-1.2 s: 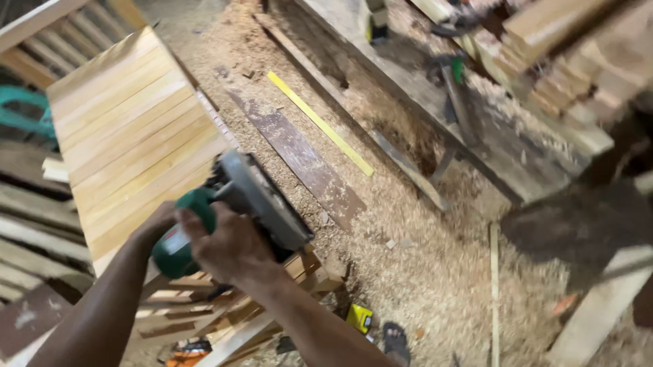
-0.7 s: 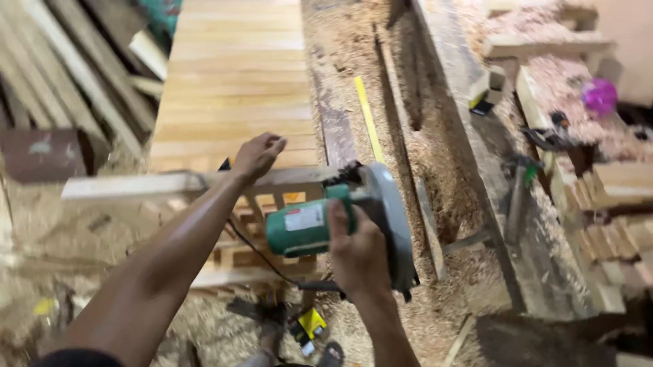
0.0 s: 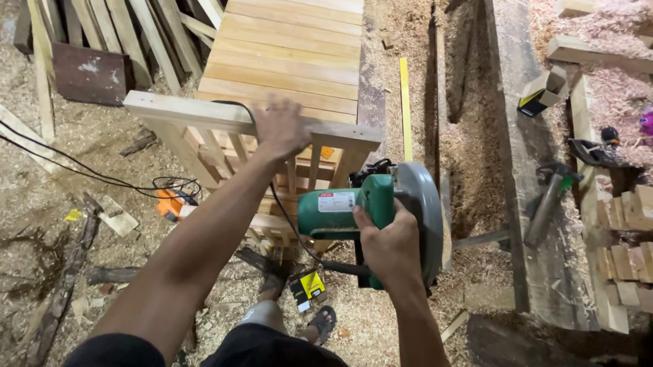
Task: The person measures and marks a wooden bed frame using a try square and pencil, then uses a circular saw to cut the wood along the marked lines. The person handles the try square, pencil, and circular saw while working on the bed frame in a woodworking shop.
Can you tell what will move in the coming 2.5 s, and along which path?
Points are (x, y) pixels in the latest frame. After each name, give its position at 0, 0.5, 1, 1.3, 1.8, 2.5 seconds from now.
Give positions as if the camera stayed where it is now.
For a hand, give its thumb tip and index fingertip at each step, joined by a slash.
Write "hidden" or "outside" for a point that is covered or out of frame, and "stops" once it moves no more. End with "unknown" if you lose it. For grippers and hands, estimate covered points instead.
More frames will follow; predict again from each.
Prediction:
green circular saw: (375, 219) (382, 192) (414, 142) (421, 102) (349, 70) (165, 7)
black power cord: (260, 138) (274, 88) (298, 43) (264, 8) outside (5, 9)
left hand: (310, 126)/(297, 100) (289, 81)/(288, 48) (315, 43)/(324, 23) (280, 29)/outside (179, 11)/outside (6, 5)/outside
right hand: (356, 209)/(362, 208) (365, 186)/(378, 179) (401, 136)/(404, 143) (410, 104)/(419, 111) (349, 84)/(358, 76) (158, 26)/(178, 11)

